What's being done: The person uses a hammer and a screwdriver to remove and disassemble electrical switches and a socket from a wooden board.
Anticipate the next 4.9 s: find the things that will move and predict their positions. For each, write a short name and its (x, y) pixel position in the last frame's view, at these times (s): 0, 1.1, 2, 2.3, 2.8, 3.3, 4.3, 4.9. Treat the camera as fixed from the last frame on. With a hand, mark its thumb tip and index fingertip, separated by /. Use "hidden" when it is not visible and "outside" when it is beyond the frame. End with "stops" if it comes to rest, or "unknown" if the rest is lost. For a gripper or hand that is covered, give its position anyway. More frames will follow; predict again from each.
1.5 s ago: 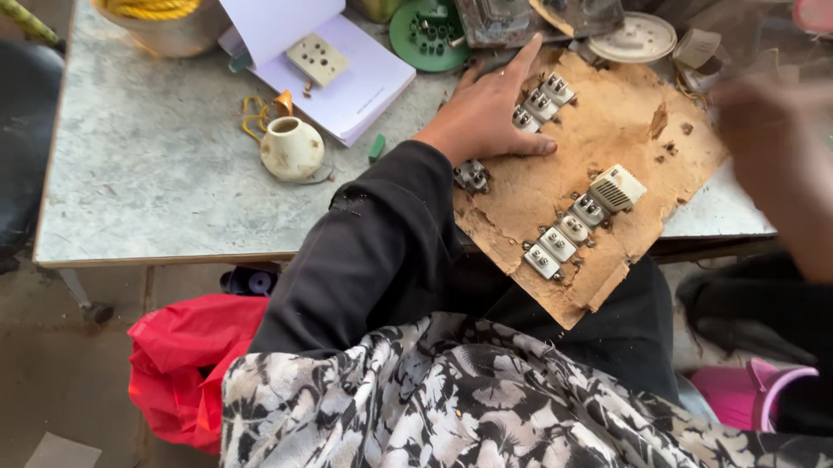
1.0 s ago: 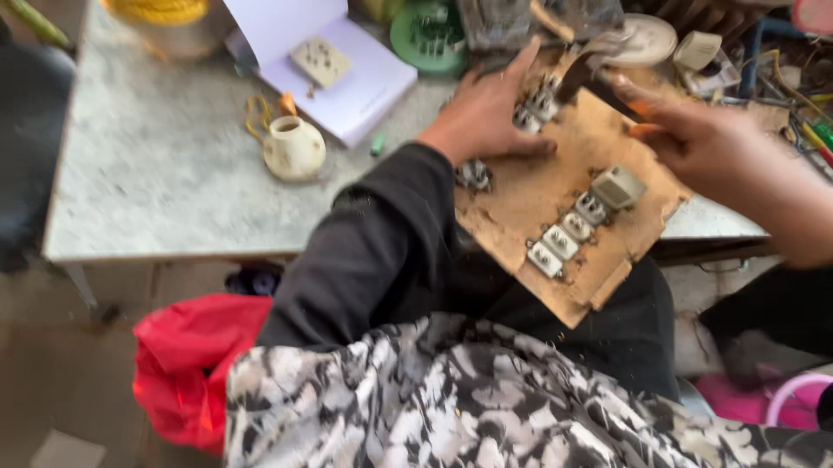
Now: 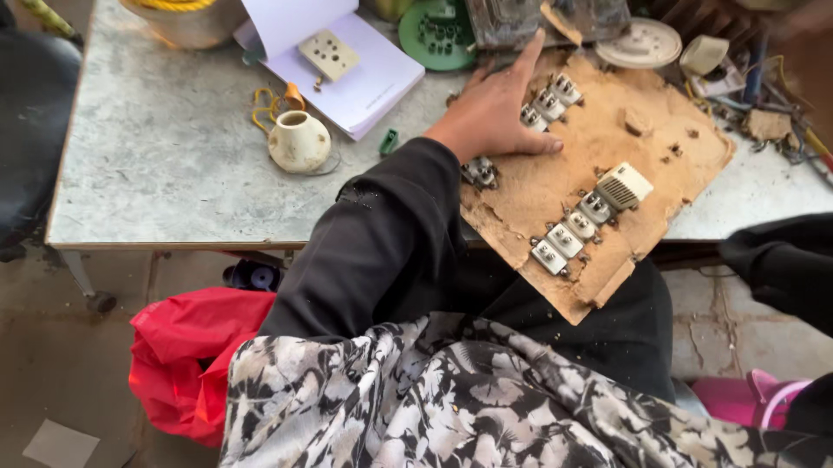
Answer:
teal wooden switchboard: (592, 179) (592, 179) (614, 179) (577, 112) (495, 99) (507, 185) (508, 193) (519, 192)
claw hammer: hidden (825, 302) outside (799, 234) outside stops
white five-pin socket: (480, 172) (480, 172) (463, 169) (491, 177) (526, 187) (570, 219) (591, 220) (604, 207)
left hand: (556, 149)/(534, 29) (557, 335)/(600, 241) (614, 195)/(626, 154) (590, 117)/(601, 74) (450, 120)/(461, 84) (465, 244)/(436, 172) (470, 256)/(450, 191) (458, 236)/(454, 194)
right hand: (682, 86)/(671, 31) (788, 318)/(832, 282) (786, 287)/(822, 249) (755, 251)/(772, 222) (606, 261)/(641, 202) (590, 264)/(571, 221) (580, 277)/(596, 199) (629, 240)/(632, 198)

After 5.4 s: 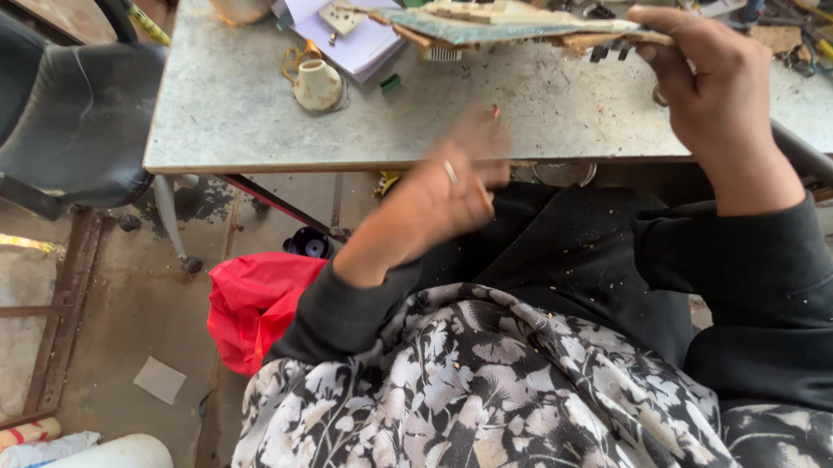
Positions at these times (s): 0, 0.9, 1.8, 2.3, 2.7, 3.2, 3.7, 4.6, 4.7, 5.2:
teal wooden switchboard: (508, 26) hidden (110, 188) (129, 246) (164, 198) (361, 162) (464, 119) (480, 101) stops
claw hammer: (797, 149) (797, 149) (797, 149) (797, 149) (797, 149) (797, 149) (797, 149) outside outside (723, 104)
white five-pin socket: hidden hidden (194, 105) (262, 211) (323, 191) (475, 172) (560, 118) (579, 100) stops
small green plastic piece: (391, 83) (391, 83) (391, 83) (391, 83) (388, 73) (507, 43) (624, 14) stops
left hand: (477, 205)/(483, 129) (465, 409)/(539, 350) (57, 335)/(52, 272) (83, 413)/(90, 338) (123, 364)/(123, 297) (296, 228)/(327, 188) (420, 156)/(426, 136) (427, 104)/(391, 75) (496, 84)/(468, 13) (518, 121)/(515, 39)
right hand: (643, 45)/(641, 18) (671, 92)/(653, 74) (478, 107)/(486, 45) (456, 98)/(458, 31) (387, 118)/(366, 69) (560, 67)/outside (658, 81)/(669, 23) unknown

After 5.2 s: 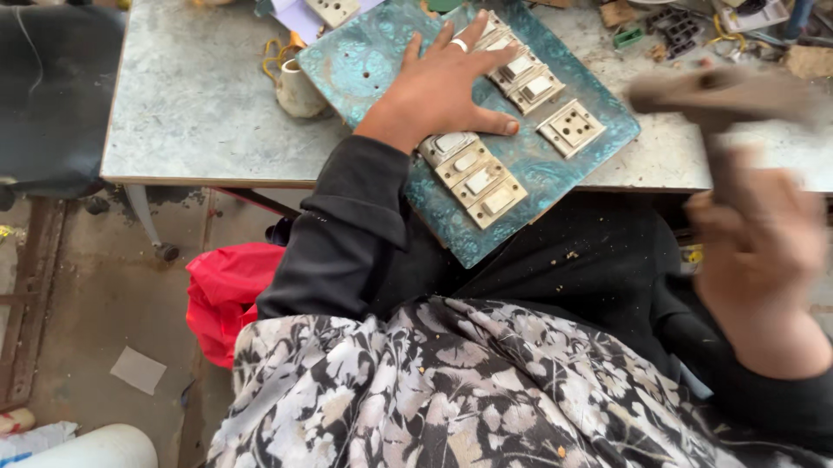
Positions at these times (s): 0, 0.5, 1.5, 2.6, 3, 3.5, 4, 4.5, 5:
claw hammer: (724, 156) (783, 147) hidden (812, 135) (716, 90) (747, 144) stops
white five-pin socket: (570, 127) (570, 127) (570, 127) (570, 127) (570, 127) (585, 115) (625, 84) (617, 104) (630, 86)
left hand: (510, 134)/(513, 45) (507, 133)/(513, 43) (509, 122)/(514, 38) (512, 122)/(516, 35) (517, 126)/(522, 41) (518, 133)/(519, 46) (522, 130)/(530, 33) (606, 92)/(626, 86) (531, 41)/outside
right hand: (687, 198)/(697, 149) (660, 220)/(642, 180) (679, 197)/(682, 150) (727, 199)/(761, 148) (711, 120)/(720, 78) (600, 133)/(590, 103) (658, 73)/(639, 68) (634, 88)/(626, 78) (660, 76)/(640, 70)

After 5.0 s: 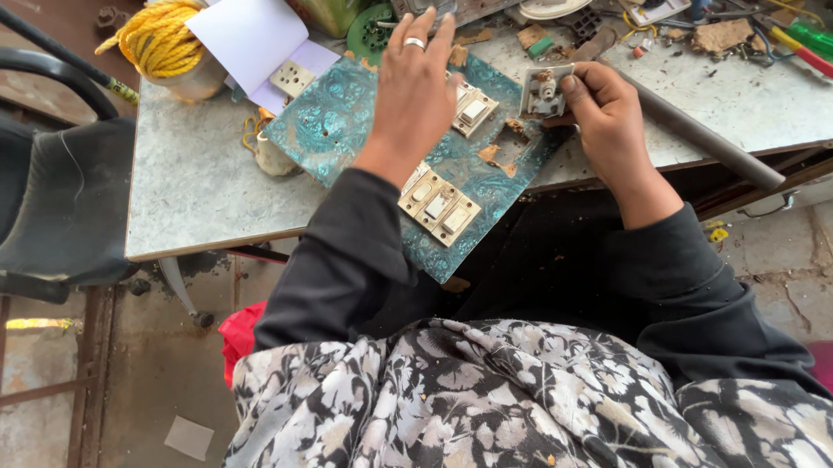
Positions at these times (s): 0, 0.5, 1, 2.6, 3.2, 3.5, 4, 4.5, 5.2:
white five-pin socket: (547, 91) (554, 231) (522, 277) (500, 299) (522, 295) (546, 299) (552, 320) (539, 313) (546, 319)
green-handled screwdriver: (810, 36) hidden hidden hidden (739, 233) (648, 395) (672, 431) (653, 413) (671, 427)
left hand: (456, 73)/(455, 24) (515, 281)/(516, 197) (481, 289)/(510, 248) (479, 271)/(503, 266) (498, 271)/(530, 275) (538, 284)/(559, 288) (552, 310)/(574, 315) (534, 304)/(556, 311) (558, 322)/(568, 322)
right hand: (570, 78)/(554, 77) (572, 213)/(576, 205) (526, 325)/(549, 288) (764, 84)/(761, 63) (656, 337)/(639, 303) (659, 403)/(640, 364) (669, 430)/(658, 385) (654, 414)/(640, 370) (659, 412)/(659, 379)

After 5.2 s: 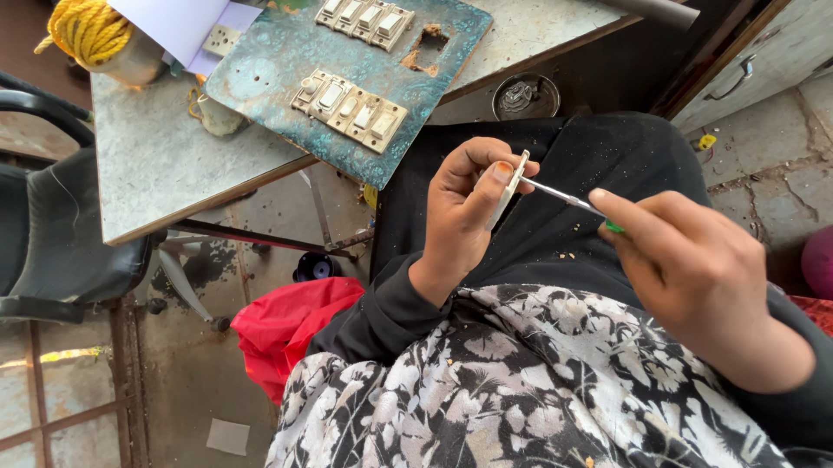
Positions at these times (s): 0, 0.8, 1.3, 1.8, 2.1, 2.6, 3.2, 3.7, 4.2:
white five-pin socket: (509, 190) (515, 196) (512, 189) (549, 195) (542, 185) (538, 181) (533, 177) stops
green-handled screwdriver: (612, 221) (607, 215) (605, 209) (644, 227) (638, 217) (636, 213) (633, 215) (638, 219) (637, 210)
left hand: (502, 167)/(513, 166) (509, 174)/(519, 175) (502, 170)/(513, 164) (534, 190)/(540, 171) (531, 186)/(534, 170) (528, 181)/(529, 165) (522, 174)/(523, 160) stops
right hand: (615, 231)/(606, 195) (597, 223)/(600, 196) (607, 228)/(605, 203) (649, 236)/(630, 212) (638, 244)/(631, 209) (632, 229)/(627, 201) (628, 233)/(628, 203) (622, 232)/(635, 200) (617, 224)/(637, 194)

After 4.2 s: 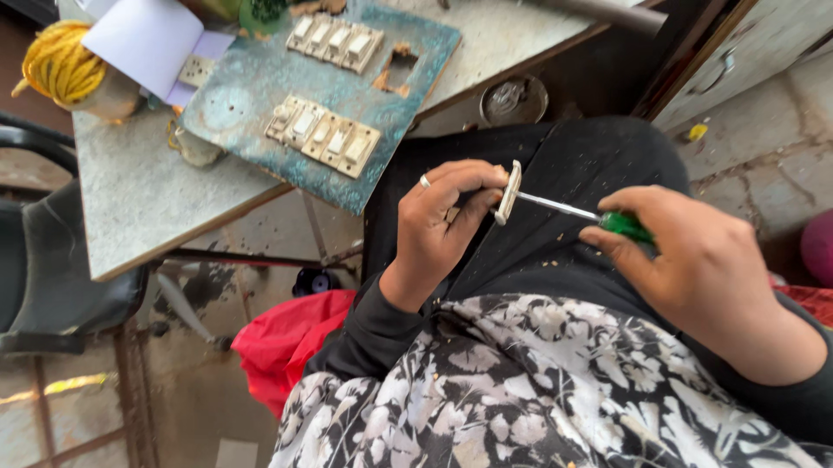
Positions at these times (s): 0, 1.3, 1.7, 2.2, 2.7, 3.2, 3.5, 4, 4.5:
white five-pin socket: (508, 192) (506, 199) (508, 203) (514, 212) (553, 228) (555, 241) (570, 237) (561, 240) (542, 261)
green-handled screwdriver: (612, 222) (615, 215) (612, 217) (618, 213) (607, 223) (588, 202) (598, 191) (586, 194) (564, 219)
left hand: (498, 189)/(497, 175) (497, 190)/(494, 180) (498, 191)/(494, 180) (502, 199)/(502, 188) (539, 218)/(542, 206) (541, 210)/(546, 202) (539, 223)/(542, 211) (536, 214)/(545, 220) (518, 234)/(530, 225)
right hand: (594, 237)/(611, 206) (599, 226)/(613, 195) (603, 228)/(607, 205) (613, 219)/(613, 205) (577, 233)/(583, 183) (586, 218)/(572, 203) (596, 205)/(576, 198) (585, 207)/(570, 200) (561, 232)/(546, 226)

